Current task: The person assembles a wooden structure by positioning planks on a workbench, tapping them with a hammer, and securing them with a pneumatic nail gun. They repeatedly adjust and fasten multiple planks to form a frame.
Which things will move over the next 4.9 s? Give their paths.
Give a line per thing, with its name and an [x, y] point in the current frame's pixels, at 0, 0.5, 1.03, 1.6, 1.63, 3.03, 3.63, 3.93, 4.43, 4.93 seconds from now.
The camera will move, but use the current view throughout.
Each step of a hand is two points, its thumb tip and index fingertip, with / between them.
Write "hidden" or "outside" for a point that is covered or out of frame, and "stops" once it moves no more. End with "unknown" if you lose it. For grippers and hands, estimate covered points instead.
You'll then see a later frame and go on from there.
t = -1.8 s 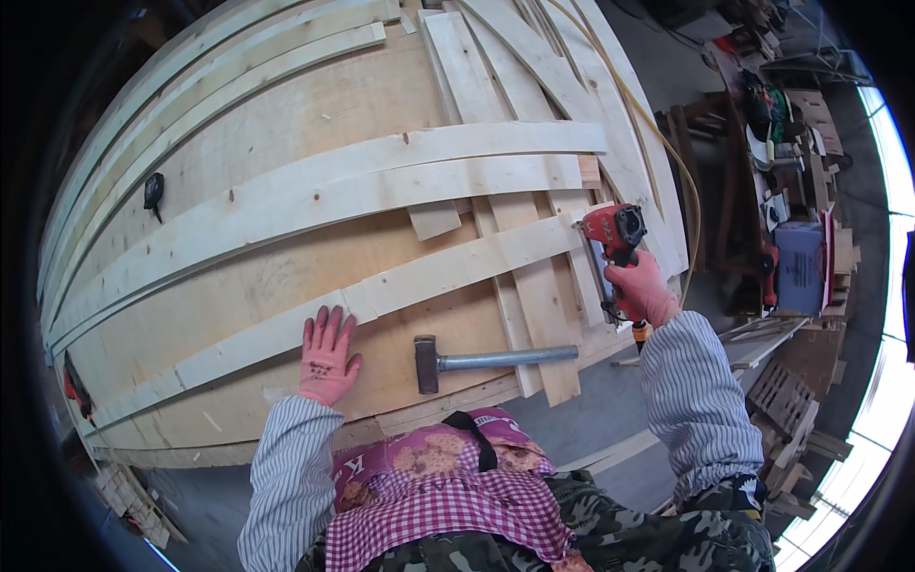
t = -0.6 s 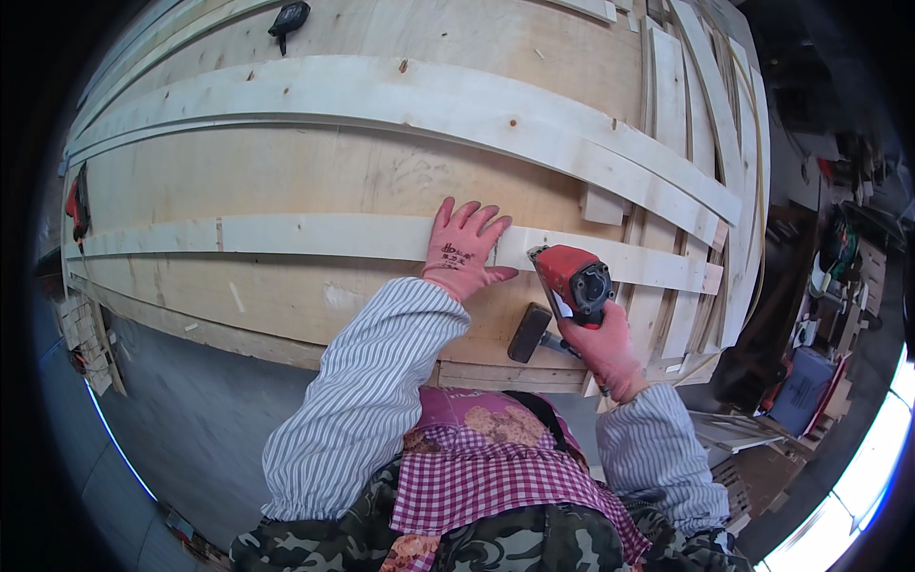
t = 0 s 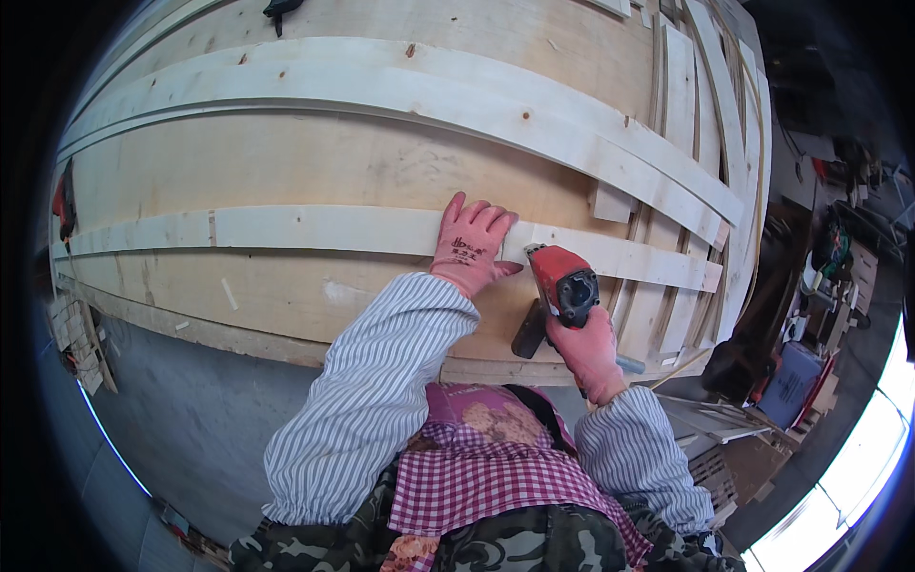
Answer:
red pneumatic stapler with silver magazine: [563, 283] [556, 277] [562, 279] [579, 272] [583, 266] [674, 379] [360, 244] [383, 244] [394, 249] [199, 253]
left hand: [513, 270]/[511, 216] [511, 268]/[512, 215] [513, 268]/[512, 217] [515, 272]/[515, 213] [515, 270]/[514, 213] [308, 337]/[282, 301] [280, 283]/[268, 230] [282, 284]/[269, 230] [283, 281]/[270, 226] [168, 277]/[158, 244]
right hand: [553, 316]/[563, 313] [542, 314]/[551, 309] [544, 313]/[555, 309] [565, 309]/[571, 303] [566, 305]/[571, 299] [688, 389]/[684, 375] [353, 268]/[370, 276] [375, 272]/[398, 278] [391, 275]/[412, 275] [199, 287]/[213, 276]

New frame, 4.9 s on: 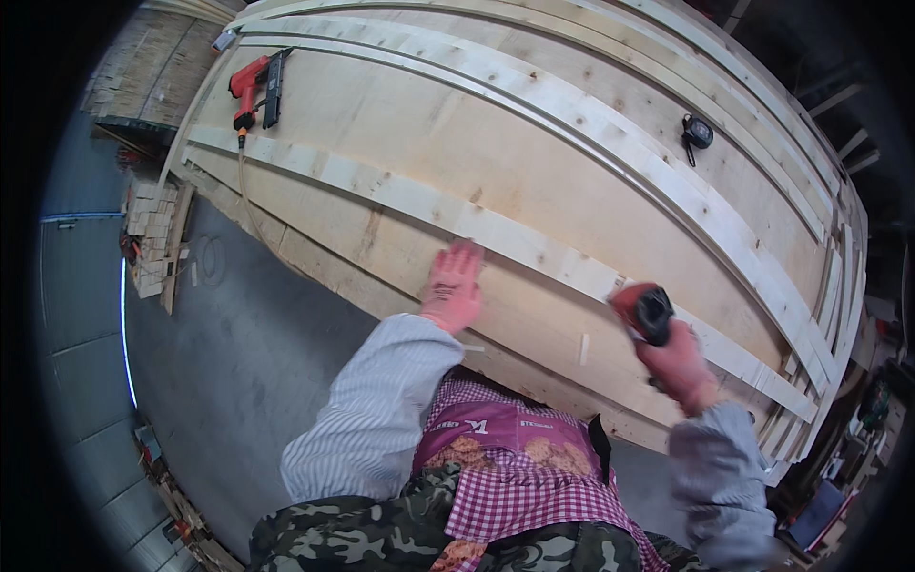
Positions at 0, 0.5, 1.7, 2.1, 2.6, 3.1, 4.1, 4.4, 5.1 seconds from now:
red pneumatic stapler with silver magazine: [643, 315] [515, 242] [307, 163] [326, 175] [307, 171] [234, 136] [258, 154] [264, 161] [226, 142]
left hand: [474, 287]/[476, 246] [400, 233]/[404, 202] [281, 193]/[285, 168] unknown
right hand: [642, 344]/[644, 339] [507, 263]/[515, 273] [298, 175]/[307, 182] [312, 188]/[324, 198] [295, 185]/[306, 190] [225, 151]/[231, 154] [246, 165]/[256, 171] [251, 172]/[262, 176] [216, 156]/[226, 152]

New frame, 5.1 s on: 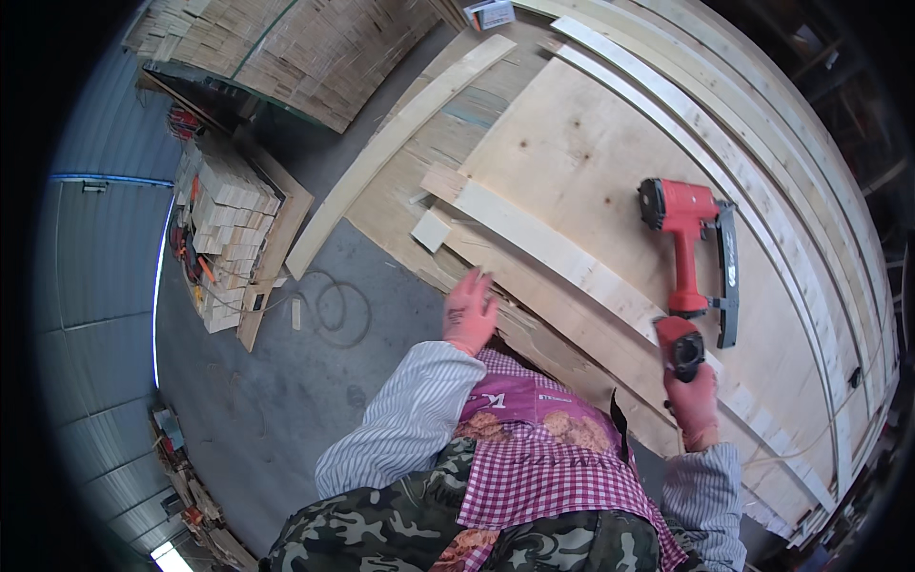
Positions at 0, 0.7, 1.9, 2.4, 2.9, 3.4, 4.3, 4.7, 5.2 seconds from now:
red pneumatic stapler with silver magazine: [679, 350] [516, 271] [490, 218] [481, 211] [487, 212] [479, 208] [493, 203] [495, 217] [477, 208]
small square wood piece: [430, 230] [423, 214] [454, 191] [448, 184] [447, 183] [450, 186] [444, 177] [449, 186] [447, 185]
long notched wooden plank: [722, 383] [722, 383] [722, 383] [722, 383] [722, 383] [722, 383] [652, 335] [647, 336] [641, 330]
left hand: [492, 301]/[484, 269] [427, 228]/[423, 231] [450, 199]/[444, 193] [444, 200]/[432, 198] [452, 214]/[434, 171] [458, 223]/[443, 177] [448, 205]/[456, 156] [439, 211]/[458, 174] [439, 208]/[453, 172]
right hand: [668, 372]/[673, 363] [498, 287]/[513, 288] [472, 234]/[483, 240] [464, 226]/[475, 231] [469, 227]/[480, 230] [462, 222]/[476, 222] [474, 217]/[484, 222] [477, 234]/[487, 238] [460, 223]/[472, 224]

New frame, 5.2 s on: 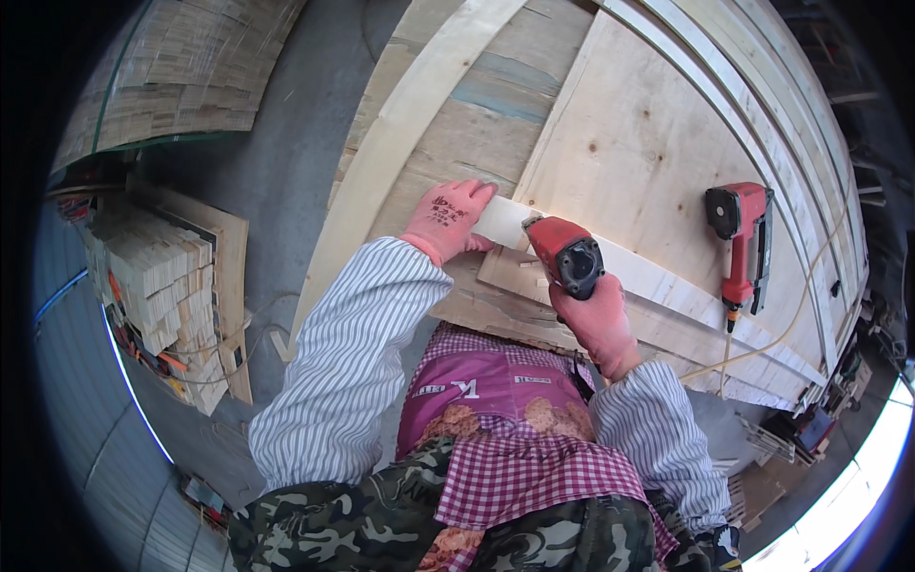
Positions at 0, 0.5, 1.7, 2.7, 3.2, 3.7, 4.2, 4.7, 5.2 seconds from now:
red pneumatic stapler with silver magazine: [565, 257] [552, 254] [522, 262] [562, 288] [580, 277] [573, 285] [637, 303] [676, 340] [684, 327]
left hand: [484, 243]/[489, 189] [484, 242]/[491, 191] [481, 239]/[491, 192] [483, 247]/[489, 183] [501, 278]/[506, 205] [508, 298]/[515, 234] [549, 320]/[566, 264] [580, 326]/[603, 268] unknown
right hand: [555, 288]/[558, 275] [542, 287]/[549, 272] [515, 291]/[526, 269] [552, 316]/[563, 296] [568, 309]/[578, 289] [571, 317]/[581, 302] [632, 327]/[634, 318] [669, 357]/[673, 348] [683, 349]/[682, 342]

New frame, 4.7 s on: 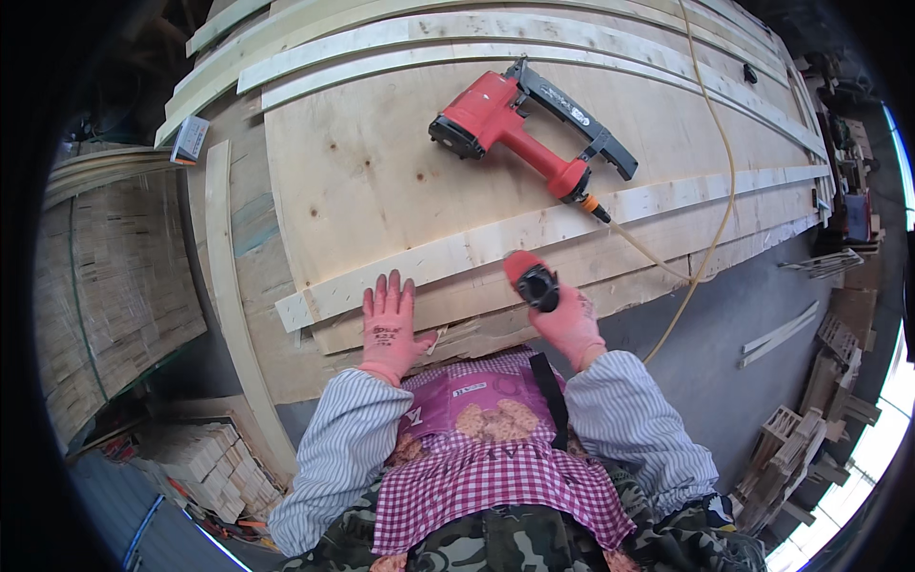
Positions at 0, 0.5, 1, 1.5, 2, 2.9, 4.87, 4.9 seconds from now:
red pneumatic stapler with silver magazine: [532, 282] [535, 262] [606, 334] [718, 363] [739, 248] [749, 187] [790, 185] [790, 185]
right hand: [532, 305]/[541, 290] [547, 285]/[554, 276] [614, 354]/[619, 340] [718, 377]/[719, 371] [746, 267]/[742, 259] [762, 203]/[756, 200] [795, 196]/[791, 197] [795, 196]/[791, 197]

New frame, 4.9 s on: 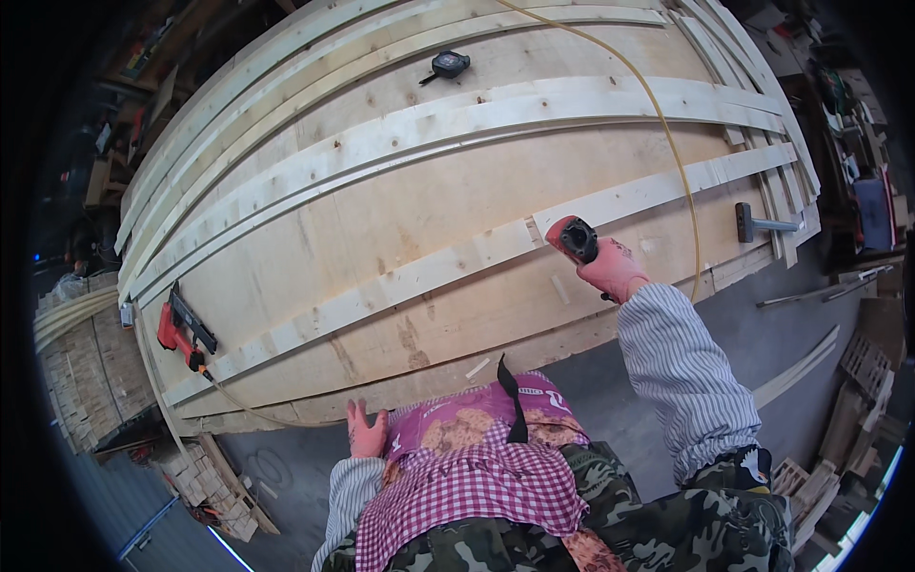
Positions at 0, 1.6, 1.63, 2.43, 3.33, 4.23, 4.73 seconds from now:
red pneumatic stapler with silver magazine: [573, 242] [624, 159] [624, 150] [776, 173] [774, 177] [645, 80] [645, 76]
left hand: [382, 413]/[359, 399] [461, 415]/[442, 406] [465, 419]/[445, 411] [484, 425]/[467, 407] [475, 404]/[461, 381] [477, 370]/[458, 347] [482, 358]/[454, 341]
right hand: [583, 265]/[585, 265] [639, 164]/[634, 164] [640, 155]/[635, 155] [787, 180]/[780, 171] [787, 188]/[783, 181] [688, 88]/[683, 81] [745, 231]/[742, 228]

